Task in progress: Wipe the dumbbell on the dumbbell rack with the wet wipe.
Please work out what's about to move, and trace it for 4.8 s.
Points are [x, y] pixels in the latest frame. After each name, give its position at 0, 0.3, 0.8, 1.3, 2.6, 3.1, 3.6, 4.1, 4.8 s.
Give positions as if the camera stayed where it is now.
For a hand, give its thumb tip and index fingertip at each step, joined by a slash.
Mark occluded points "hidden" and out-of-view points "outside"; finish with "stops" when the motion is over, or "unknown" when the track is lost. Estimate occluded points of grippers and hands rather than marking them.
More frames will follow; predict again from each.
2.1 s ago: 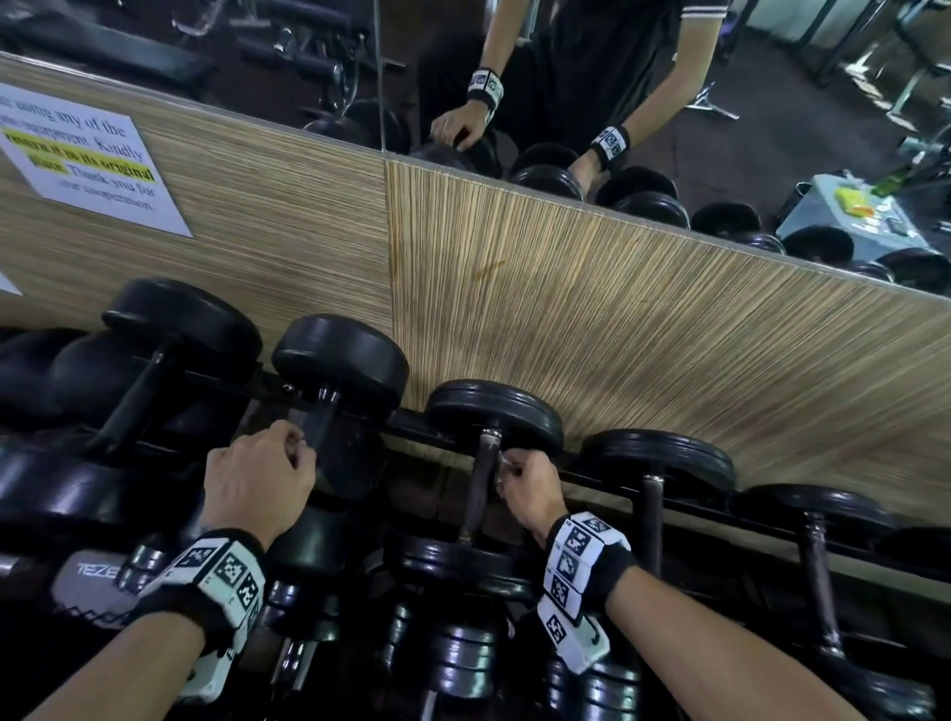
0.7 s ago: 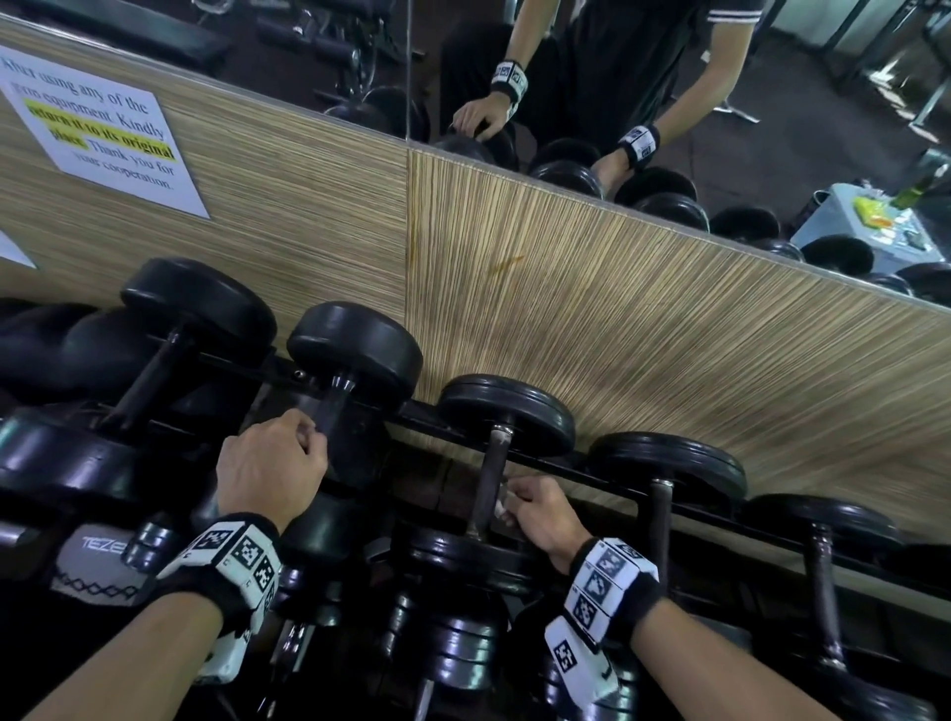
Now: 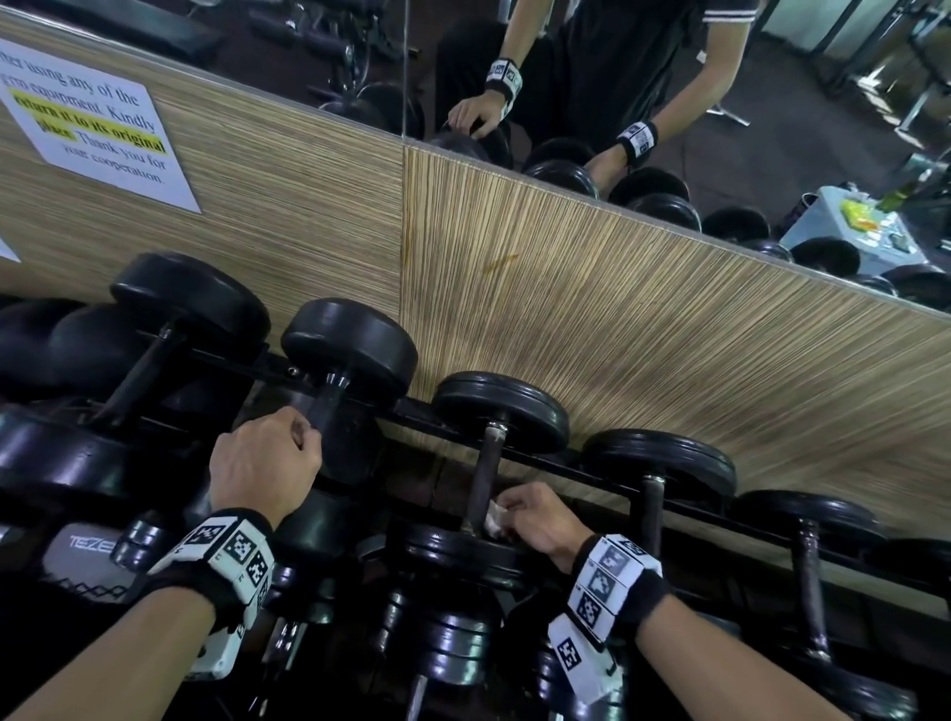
small white wet wipe: [496, 517] [494, 520] [495, 500] [495, 518] [506, 451] [475, 518] [479, 461] [489, 508] [465, 499]
left hand: [306, 424]/[306, 437] [303, 424]/[305, 438] [302, 423]/[304, 440] [304, 425]/[304, 440] [303, 427]/[301, 445] [301, 429]/[300, 445] [301, 428]/[300, 444] [485, 512]/[491, 494] [465, 499]/[456, 519]
right hand: [502, 526]/[496, 533] [495, 528]/[491, 536] [500, 496]/[497, 495] [493, 518]/[491, 531] [518, 449]/[501, 441] [483, 508]/[470, 514] [487, 463]/[473, 467] [501, 503]/[498, 493] [665, 537]/[661, 546]

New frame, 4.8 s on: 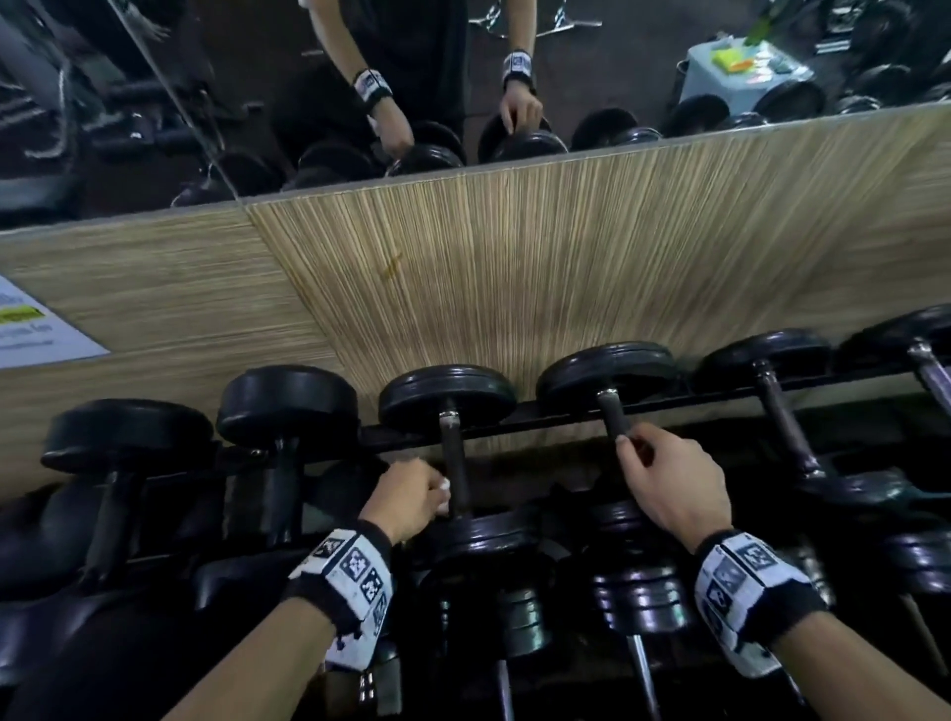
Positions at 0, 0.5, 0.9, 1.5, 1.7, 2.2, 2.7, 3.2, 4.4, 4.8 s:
small white wet wipe: [443, 492] [441, 500] [441, 503] [455, 477] [455, 436] [435, 447] [436, 487] [443, 493] [454, 505] [437, 509]
left hand: [444, 492]/[440, 513] [439, 497]/[442, 512] [445, 499]/[456, 508] [443, 470]/[459, 468] [437, 436]/[453, 429] [436, 444]/[449, 437] [429, 485]/[442, 477] [445, 495]/[457, 499] [443, 501]/[456, 501] [428, 509]/[446, 503]

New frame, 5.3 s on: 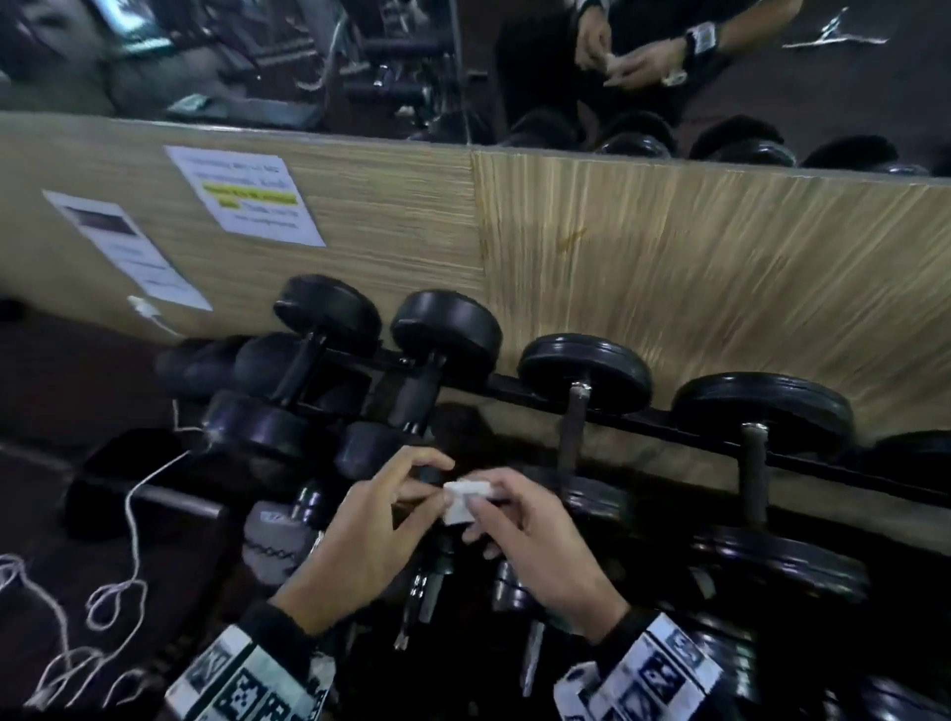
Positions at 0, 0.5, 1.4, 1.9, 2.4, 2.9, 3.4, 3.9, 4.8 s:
small white wet wipe: [465, 500] hidden hidden hidden hidden [440, 430] [432, 433] [396, 423] [434, 428]

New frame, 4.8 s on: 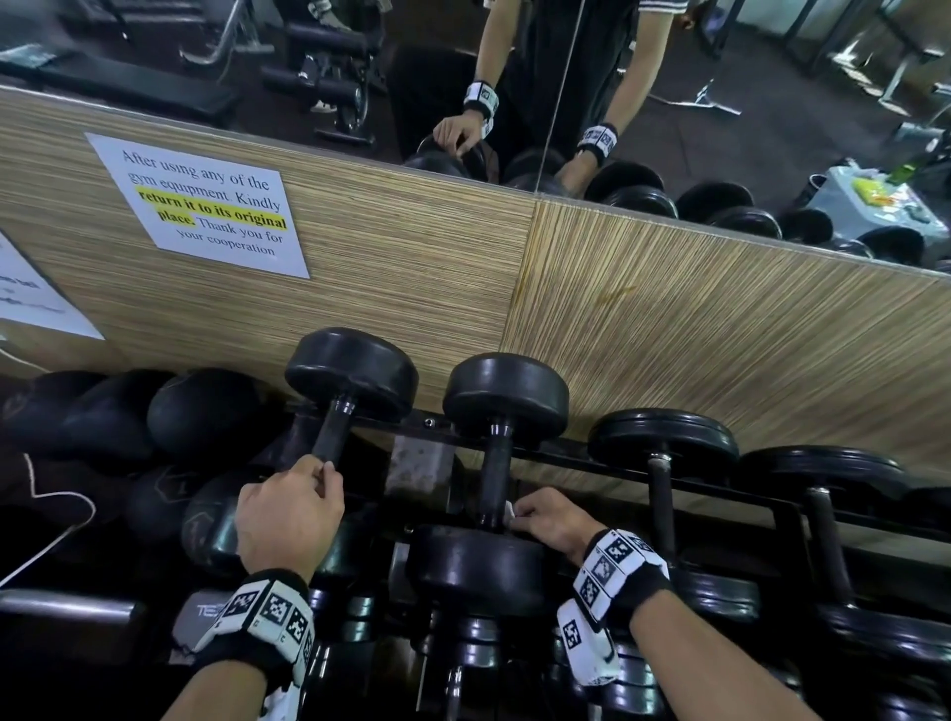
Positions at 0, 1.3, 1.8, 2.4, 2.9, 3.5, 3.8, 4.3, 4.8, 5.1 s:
small white wet wipe: [510, 513] [500, 515] [516, 516] [467, 507] [460, 499] [474, 507] [481, 509] [467, 509] [510, 513] [515, 490]
left hand: [325, 469]/[322, 490] [328, 472]/[324, 496] [455, 497]/[463, 490] [461, 522]/[468, 525] [454, 507]/[454, 518] [479, 503]/[468, 529] [479, 507]/[464, 529] [465, 515]/[468, 527] [503, 515]/[512, 521] [505, 490]/[507, 492]
right hand: [503, 525]/[517, 542] [500, 526]/[509, 535] [520, 524]/[531, 530] [678, 530]/[670, 535] [691, 529]/[679, 534] [694, 533]/[680, 539] [696, 534]/[681, 541] [698, 536]/[684, 541] [609, 527]/[604, 519] [511, 502]/[512, 503]

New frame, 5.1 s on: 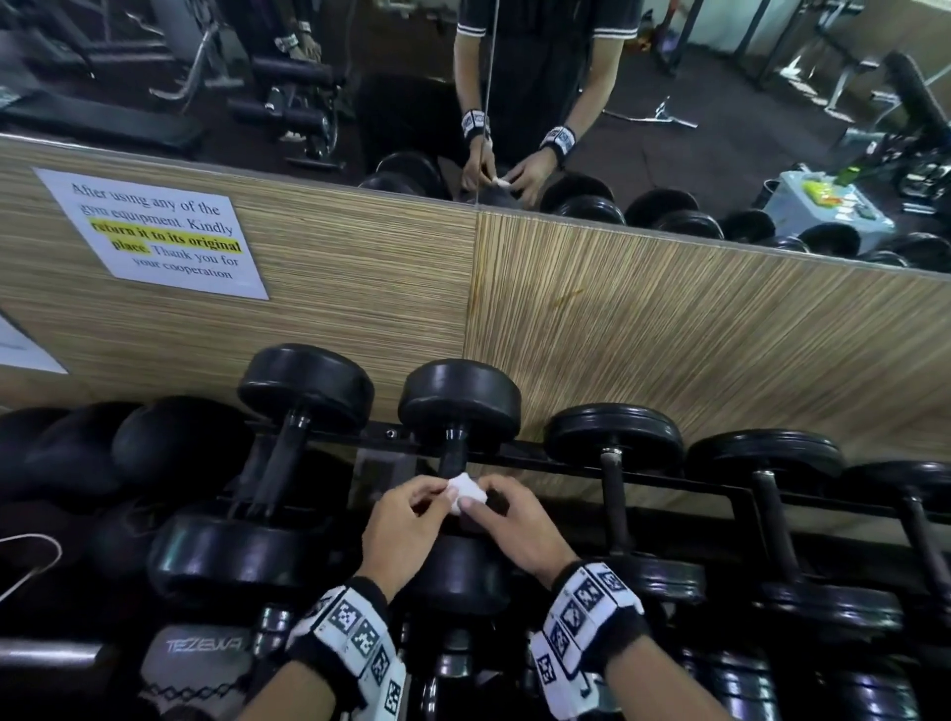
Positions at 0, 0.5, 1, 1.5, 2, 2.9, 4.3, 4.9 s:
small white wet wipe: [465, 491] [474, 450] [475, 438] [476, 432] [477, 441] [473, 446] [411, 451] [436, 441]
left hand: [454, 490]/[457, 492] [429, 491]/[438, 489] [431, 488]/[440, 492] [429, 490]/[440, 496] [429, 488]/[441, 497] [430, 486]/[442, 499] [407, 454]/[411, 463] [433, 435]/[436, 453]
right hand: [461, 502]/[463, 503] [470, 456]/[462, 469] [473, 436]/[467, 456] [482, 431]/[476, 446] [473, 430]/[466, 449] [472, 453]/[461, 464] [473, 496]/[454, 494] [470, 500]/[453, 507]

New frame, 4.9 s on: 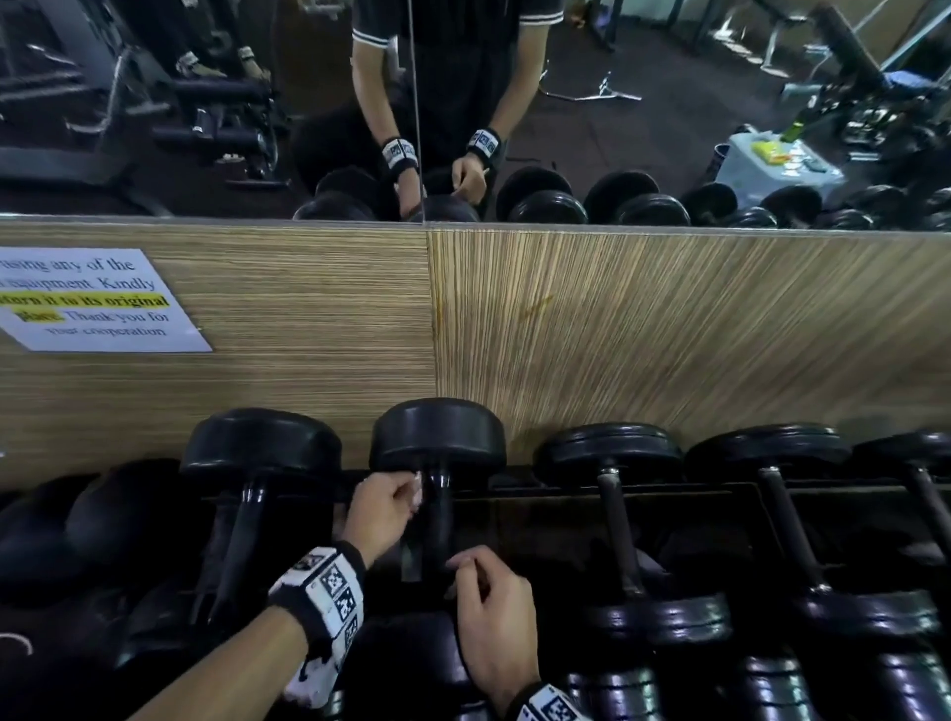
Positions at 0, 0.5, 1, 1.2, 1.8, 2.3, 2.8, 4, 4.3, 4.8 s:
small white wet wipe: [416, 491] [417, 487] [415, 494] [425, 475] [454, 500] [419, 483] [419, 487] [478, 509] [465, 496] [464, 500]
left hand: [412, 484]/[418, 504] [416, 485]/[426, 501] [411, 492]/[425, 502] [426, 497]/[433, 496] [415, 497]/[433, 503] [410, 478]/[419, 490] [412, 485]/[424, 499] [283, 558]/[276, 555] [246, 568]/[242, 573] [220, 571]/[227, 592]
right hand: [461, 564]/[443, 576] [460, 566]/[443, 580] [462, 567]/[446, 568] [461, 567]/[444, 576] [460, 564]/[445, 568] [459, 567]/[443, 580] [459, 566]/[443, 581] [473, 504]/[472, 521] [462, 500]/[455, 515] [465, 511]/[448, 525]

